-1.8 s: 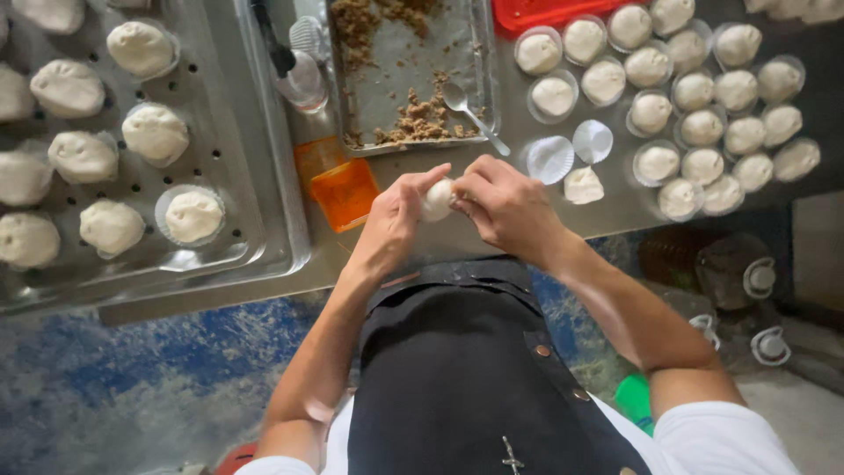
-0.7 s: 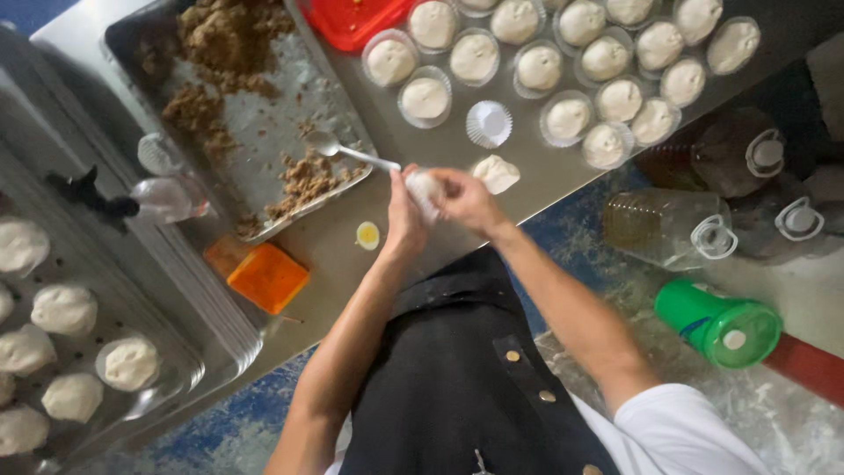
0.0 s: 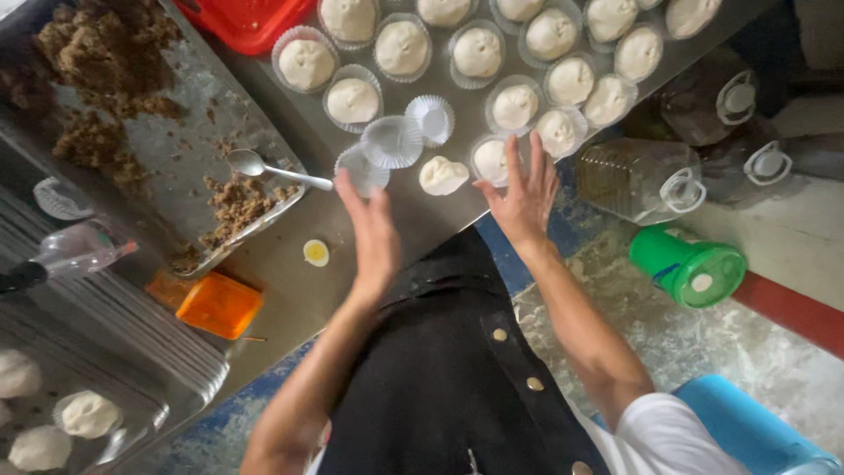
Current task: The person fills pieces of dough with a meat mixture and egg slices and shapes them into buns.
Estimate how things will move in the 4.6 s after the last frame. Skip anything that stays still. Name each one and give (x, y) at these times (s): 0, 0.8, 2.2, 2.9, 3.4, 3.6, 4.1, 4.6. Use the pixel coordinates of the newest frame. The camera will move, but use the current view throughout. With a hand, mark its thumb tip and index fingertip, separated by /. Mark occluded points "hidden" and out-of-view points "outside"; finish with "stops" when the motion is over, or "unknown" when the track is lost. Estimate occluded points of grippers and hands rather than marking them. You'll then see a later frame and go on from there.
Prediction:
white dough bun: (494, 160) (524, 151) stops
white dough bun: (443, 175) (349, 270) (314, 284) (288, 241) (231, 188) (192, 201) (210, 275) (196, 213)
metal spoon: (278, 172) (278, 172) hidden (207, 231) (170, 216) (181, 219) (202, 225) (151, 240)
white paper liner: (491, 162) (516, 168) stops
white paper liner: (360, 170) (321, 159) stops
left hand: (375, 196)/(342, 174) (241, 236)/(307, 186) (267, 297)/(280, 277) (253, 253)/(257, 239) (174, 214)/(181, 192) (136, 225)/(149, 201) (155, 293)/(168, 271) (141, 241)/(149, 217)
right hand: (479, 188)/(507, 149) (388, 342)/(359, 278) (292, 149)/(283, 138) (233, 218)/(232, 213) (232, 212)/(201, 204) (246, 190)/(221, 180) (229, 207)/(217, 208) (223, 236)/(183, 230)

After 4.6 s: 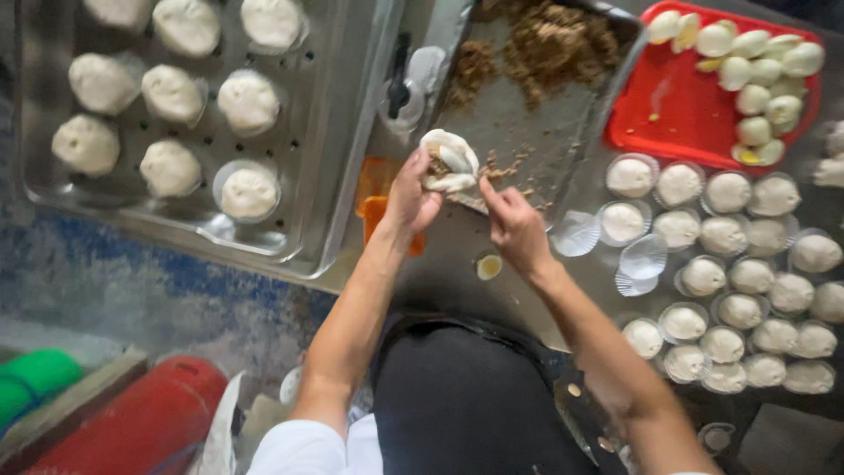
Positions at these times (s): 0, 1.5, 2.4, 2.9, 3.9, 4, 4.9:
white dough bun: (448, 161) (477, 266) (508, 283) (513, 300) (533, 317) (533, 326) (529, 318)
metal spoon: (468, 172) (574, 241) stops
boiled egg slice: hidden (523, 284) (510, 292) (508, 296) (532, 310) hidden hidden
left hand: (423, 150)/(444, 142) (486, 259)/(487, 252) (518, 294)/(518, 267) (519, 309)/(526, 282) (535, 326)/(546, 294) (534, 328)/(546, 297) (523, 319)/(536, 272)
right hand: (491, 209)/(481, 182) (525, 287)/(524, 273) (525, 315)/(529, 296) (546, 328)/(557, 309) (554, 330)/(564, 321) (557, 347)/(568, 342) (546, 334)/(555, 326)

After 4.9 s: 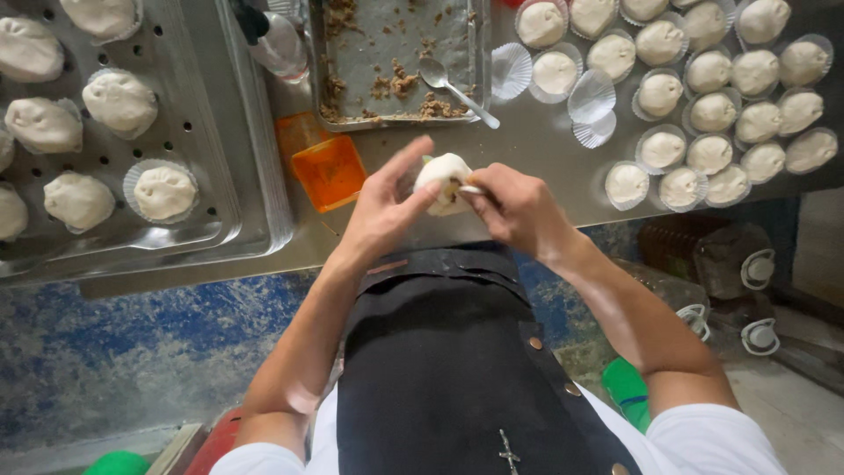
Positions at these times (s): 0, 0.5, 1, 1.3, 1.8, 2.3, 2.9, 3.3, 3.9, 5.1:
white dough bun: (443, 183) (446, 171) (453, 173) (425, 184) (441, 187) (430, 175) (444, 192) (511, 198) (610, 227) outside
white paper liner: (509, 70) (509, 70) (509, 70) (509, 70) (509, 70) (509, 70) (509, 70) (509, 70) (535, 199) outside
left hand: (437, 187)/(431, 136) (441, 192)/(443, 133) (427, 165)/(427, 121) (411, 215)/(411, 147) (422, 184)/(450, 157) (393, 154)/(433, 149) (444, 175)/(451, 167) (510, 168)/(517, 156) (535, 175)/(542, 183) (777, 109)/(776, 106)
right hand: (467, 194)/(470, 179) (457, 196)/(460, 174) (448, 192)/(452, 164) (456, 196)/(444, 174) (456, 195)/(450, 179) (451, 178)/(455, 155) (459, 207)/(464, 193) (513, 211)/(536, 170) (622, 224)/(648, 207) outside

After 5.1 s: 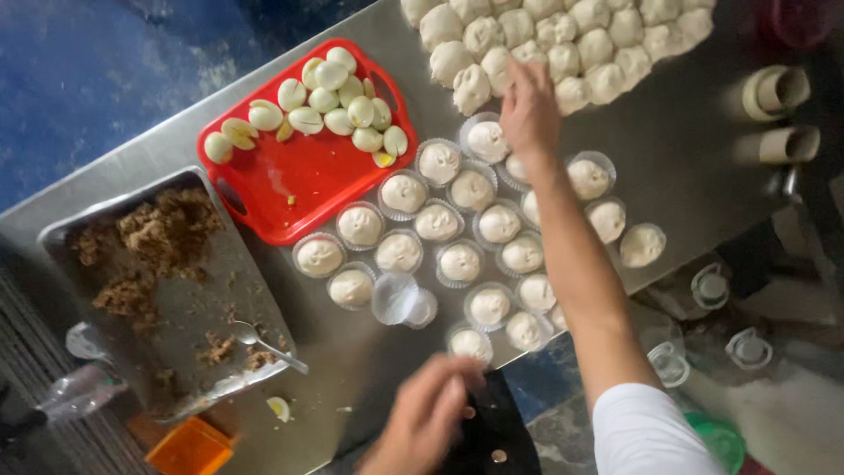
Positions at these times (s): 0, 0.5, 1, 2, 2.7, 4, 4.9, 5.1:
white dough bun: hidden hidden (425, 197) outside outside (217, 451) (193, 454) (183, 434)
metal spoon: (268, 347) (268, 347) (268, 347) (268, 347) (250, 370) (249, 367) (257, 367) (221, 404)

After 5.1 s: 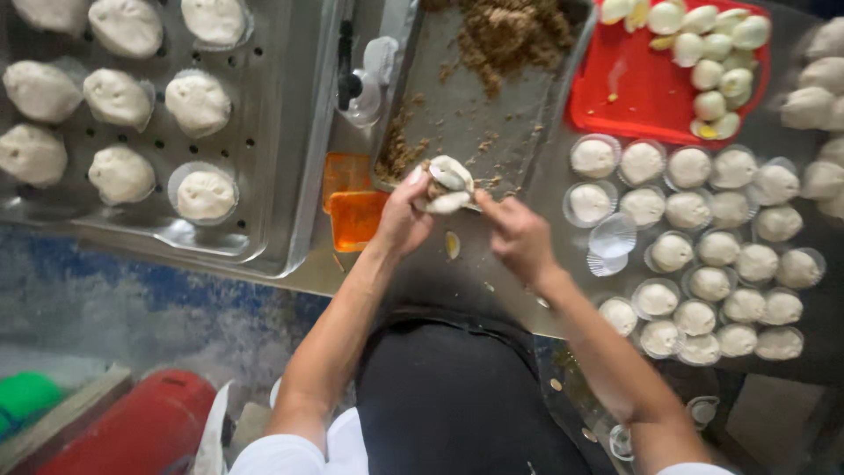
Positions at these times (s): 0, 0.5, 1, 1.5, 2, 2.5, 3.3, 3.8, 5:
white dough bun: (446, 185) (457, 191) (456, 207) (459, 216) (434, 252) (445, 258) (475, 292) (480, 316) (427, 312)
metal spoon: (464, 189) (486, 195) (501, 215) (495, 224) (524, 202) stops
boiled egg slice: (451, 244) (451, 244) (451, 244) (451, 244) (451, 244) (458, 249) (477, 270) (481, 298) (447, 294)
left hand: (422, 174)/(440, 163) (463, 186)/(455, 168) (461, 200)/(455, 182) (467, 211)/(464, 192) (431, 236)/(438, 227) (442, 248)/(450, 237) (471, 304)/(475, 263) (480, 327)/(488, 289) (410, 312)/(428, 260)
right hand: (494, 216)/(482, 195) (513, 241)/(511, 217) (524, 262)/(523, 239) (521, 270)/(518, 250) (497, 253)/(502, 240) (470, 269)/(472, 256) (511, 322)/(519, 300) (499, 336)/(510, 313) (457, 321)/(465, 314)

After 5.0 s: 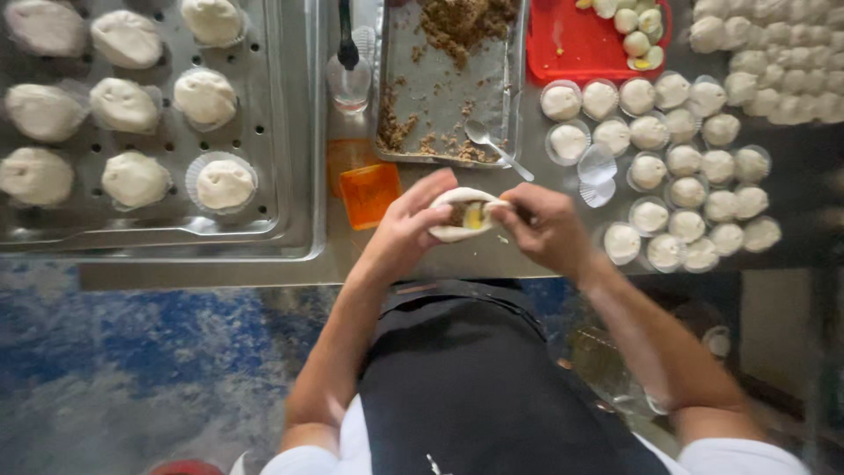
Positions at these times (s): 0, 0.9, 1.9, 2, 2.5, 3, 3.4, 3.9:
white dough bun: (464, 214) (471, 182) (493, 176) (497, 175) (516, 192) (514, 201) (510, 199) (628, 225)
left hand: (450, 210)/(453, 171) (472, 179)/(471, 159) (548, 195)/(506, 138) (535, 189)/(508, 142) (536, 176)/(534, 170) (530, 171)/(526, 177) (508, 172)/(510, 188) (599, 164)/(591, 169)
right hand: (495, 213)/(499, 205) (499, 203)/(512, 170) (523, 193)/(526, 171) (528, 191)/(541, 170) (540, 203)/(545, 184) (535, 206)/(544, 188) (537, 215)/(548, 179) (628, 223)/(652, 207)

